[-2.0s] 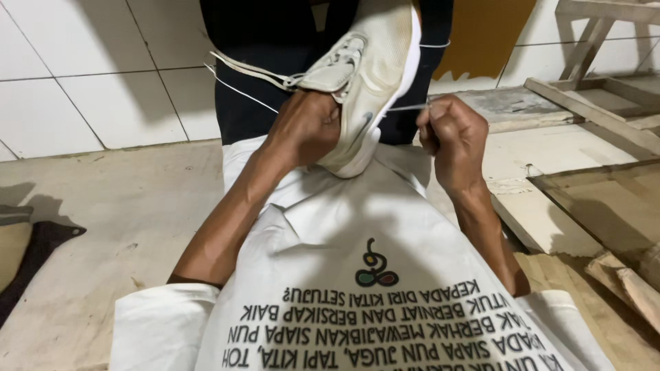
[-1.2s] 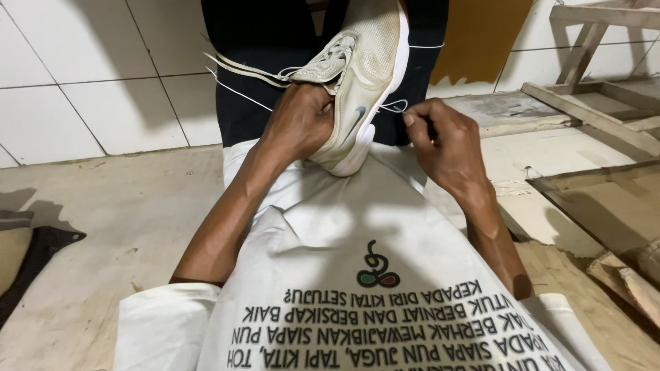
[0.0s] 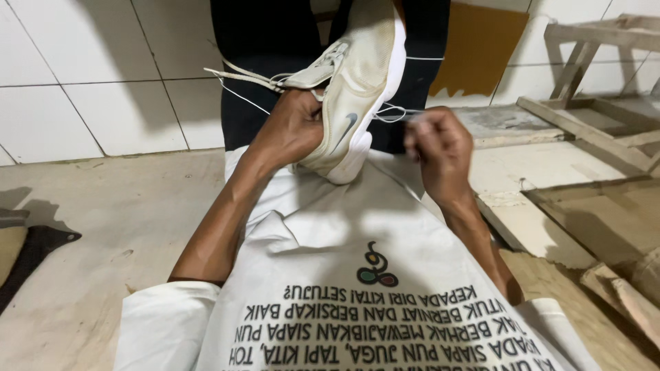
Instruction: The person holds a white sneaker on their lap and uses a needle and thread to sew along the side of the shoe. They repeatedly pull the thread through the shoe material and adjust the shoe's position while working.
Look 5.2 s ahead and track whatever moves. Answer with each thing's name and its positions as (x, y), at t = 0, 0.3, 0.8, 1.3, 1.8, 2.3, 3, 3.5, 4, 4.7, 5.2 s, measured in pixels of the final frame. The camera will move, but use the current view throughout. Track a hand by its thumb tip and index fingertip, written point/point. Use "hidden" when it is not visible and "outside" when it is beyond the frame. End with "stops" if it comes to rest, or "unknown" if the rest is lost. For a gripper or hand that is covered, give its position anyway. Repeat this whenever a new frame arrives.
white sneaker: (356, 91) (297, 78) (274, 88) (267, 95) (249, 112) (235, 115) (235, 109) (246, 108) (269, 92) (259, 90) (263, 90)
wooden-handled stitching needle (awl): hidden (608, 96) (433, 106) (373, 96) (295, 82) (284, 78) (272, 76) (301, 69) (327, 68) (392, 104) (321, 114)
white thread: (394, 113) (464, 85) (371, 110) (331, 93) (280, 55) (262, 51) (255, 52) (283, 42) (324, 54) (332, 59) (332, 59)
left hand: (352, 123)/(357, 115) (298, 118)/(304, 127) (279, 126)/(281, 133) (272, 131)/(281, 133) (220, 145)/(235, 136) (133, 108)/(147, 118) (192, 43)/(204, 57) (169, 117)/(166, 112) (283, 116)/(285, 78) (270, 112)/(274, 86) (272, 109)/(275, 83)
right hand: (423, 126)/(415, 130) (650, 66)/(630, 86) (409, 96)/(401, 88) (323, 117)/(327, 106) (256, 94)/(268, 93) (244, 93)/(260, 87) (240, 86)/(260, 84) (266, 83)/(280, 81) (304, 85)/(321, 81) (396, 126)/(394, 98) (314, 130)/(300, 108)

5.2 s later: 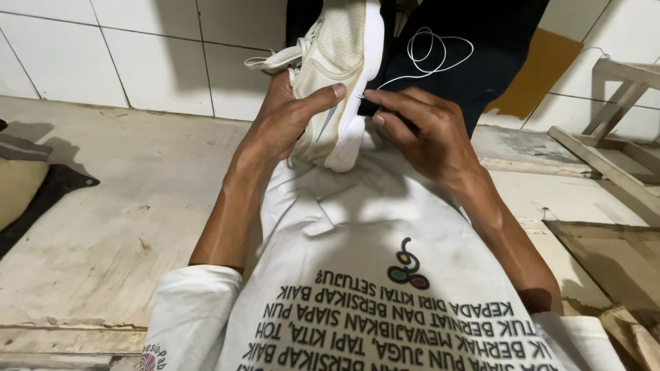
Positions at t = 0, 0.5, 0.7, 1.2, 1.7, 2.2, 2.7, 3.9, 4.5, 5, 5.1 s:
white sneaker: (338, 72) (337, 72) (338, 73) (341, 79) (350, 79) (342, 80) (331, 66) (334, 70) (339, 71) (342, 67) (344, 67)
wooden-handled stitching needle (awl): (390, 107) (391, 107) (391, 106) (396, 109) (400, 111) (377, 101) (372, 93) (383, 92) (385, 93) (380, 87) (381, 87)
left hand: (346, 93)/(348, 67) (346, 93)/(350, 65) (346, 93)/(348, 65) (349, 115)/(353, 74) (360, 117)/(348, 122) (351, 116)/(348, 108) (340, 106)/(344, 91) (306, 104)/(305, 125) (343, 109)/(348, 84) (339, 111)/(333, 110) (336, 108)/(330, 110)
right hand: (377, 122)/(370, 97) (378, 117)/(370, 95) (379, 116)/(371, 93) (380, 122)/(375, 94) (388, 115)/(396, 119) (378, 106)/(380, 114) (364, 95)/(370, 95) (364, 99)/(369, 95) (367, 102)/(372, 94) (376, 98)/(387, 84) (377, 98)/(386, 79)

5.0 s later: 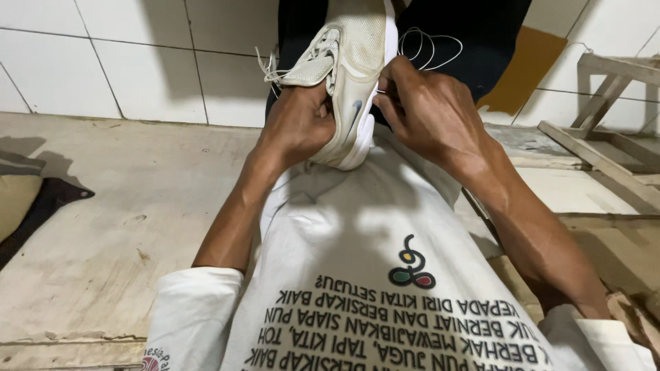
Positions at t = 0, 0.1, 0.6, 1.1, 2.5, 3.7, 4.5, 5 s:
white sneaker: (351, 74) (352, 74) (366, 77) (358, 86) (369, 77) (356, 75) (338, 61) (346, 79)
wooden-handled stitching needle (awl): (388, 93) (389, 93) (405, 99) (403, 101) (433, 102) hidden (392, 102) hidden
white thread: (423, 49) (423, 49) (423, 49) (423, 49) (436, 73) (422, 74) (426, 53) (472, 101)
left hand: (348, 117)/(341, 117) (345, 115)/(339, 116) (353, 114)/(346, 122) (326, 130)/(328, 137) (382, 108)/(380, 102) (362, 128)/(342, 149) (349, 125)/(328, 147) (354, 119)/(308, 139)
right hand: (384, 104)/(394, 90) (385, 104)/(394, 85) (394, 102)/(403, 97) (382, 109)/(402, 100) (441, 111)/(432, 129) (415, 92)/(414, 105) (366, 114)/(362, 104) (606, 101)/(606, 114)

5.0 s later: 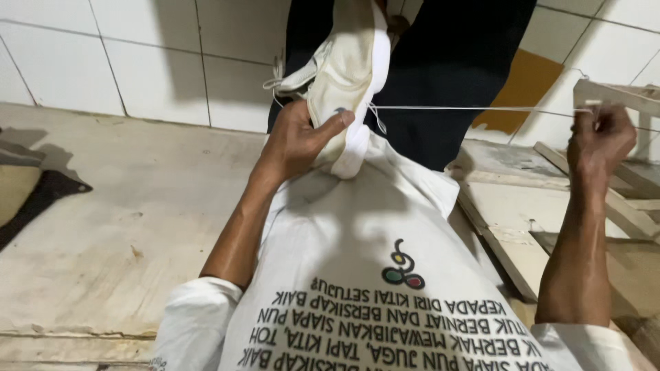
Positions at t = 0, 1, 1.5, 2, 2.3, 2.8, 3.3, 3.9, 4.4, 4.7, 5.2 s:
white sneaker: (345, 80) (345, 83) (341, 102) (342, 101) (347, 102) (337, 87) (351, 89) (353, 92) stops
wooden-handled stitching needle (awl): hidden hidden (399, 94) (396, 86) (401, 85) (399, 68) (468, 120) (400, 119) (402, 119) (413, 123) (394, 115)
white thread: (464, 108) (385, 102) (363, 94) (355, 84) (360, 87) (364, 75) (408, 92) stops
left hand: (352, 120)/(307, 137) (349, 118)/(345, 125) (332, 132)/(331, 118) (298, 119)/(285, 136) (294, 129)/(282, 124) (353, 105)/(354, 72) (362, 112)/(360, 78) (364, 113)/(363, 80) (363, 112)/(363, 81) (369, 123)/(368, 103) (370, 123)/(371, 99)
right hand: (589, 113)/(589, 125) (395, 99)/(400, 88) (359, 92)/(372, 96) (358, 85)/(375, 86) (366, 85)/(381, 92) (359, 74)/(375, 75) (458, 122)/(457, 94) (393, 130)/(386, 105) (392, 127)/(383, 103) (394, 129)/(393, 110) (404, 113)/(403, 128)

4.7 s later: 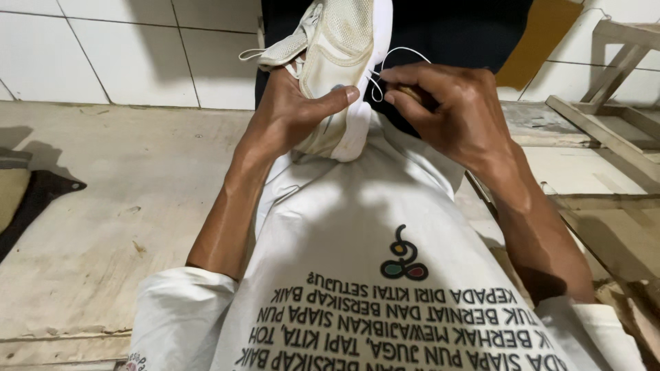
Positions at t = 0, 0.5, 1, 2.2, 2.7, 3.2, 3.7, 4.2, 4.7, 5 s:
white sneaker: (342, 62) (339, 64) (330, 65) (334, 54) (338, 62) (337, 66) (339, 75) (328, 86) (333, 99) (337, 113)
wooden-handled stitching needle (awl): (408, 92) (386, 85) hidden (389, 68) (396, 82) (400, 84) (393, 84) (385, 75) (387, 95) hidden
white thread: (397, 52) (397, 52) (397, 52) hidden (253, 60) (259, 107) (243, 84) (219, 124) (227, 126) hidden
left hand: (357, 96)/(356, 71) (359, 96)/(359, 67) (349, 92)/(346, 51) (288, 124)/(291, 111) (317, 112)/(305, 120) (271, 130)/(266, 134) (316, 111)/(320, 116) (346, 121)/(350, 72) (325, 124)/(346, 100) (329, 142)/(334, 124)
right hand: (387, 100)/(385, 78) (398, 81)/(397, 99) (378, 78)/(380, 83) (378, 86)/(380, 68) (378, 95)/(378, 78) (379, 101)/(381, 81) (372, 107)/(371, 87) (368, 98)/(367, 84) (361, 112)/(371, 112) (369, 132)/(387, 131)

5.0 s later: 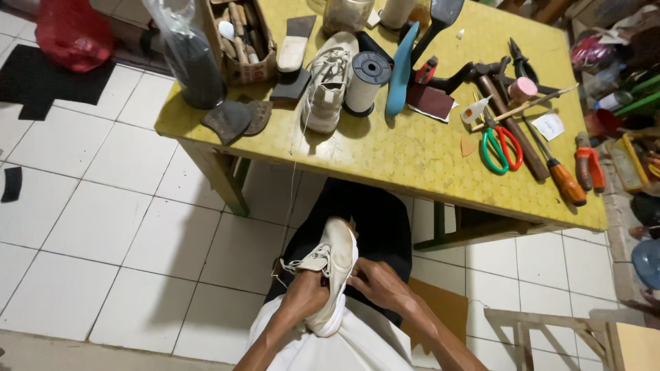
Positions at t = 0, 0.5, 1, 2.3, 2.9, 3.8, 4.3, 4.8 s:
white sneaker: (334, 274) (330, 274) (345, 275) (351, 255) stops
left hand: (330, 289)/(331, 285) (319, 306)/(326, 289) (336, 292)/(350, 278) (359, 267)/(358, 260) (358, 269)/(356, 261) (358, 266)/(357, 259) (345, 270)/(347, 270) (353, 265)/(349, 265)
right hand: (351, 284)/(360, 285) (353, 291)/(361, 288) (366, 284)/(372, 281) (371, 280)/(375, 265) (369, 274)/(370, 258) (370, 261)/(366, 251) (374, 269)/(368, 262) (395, 277)/(389, 270)

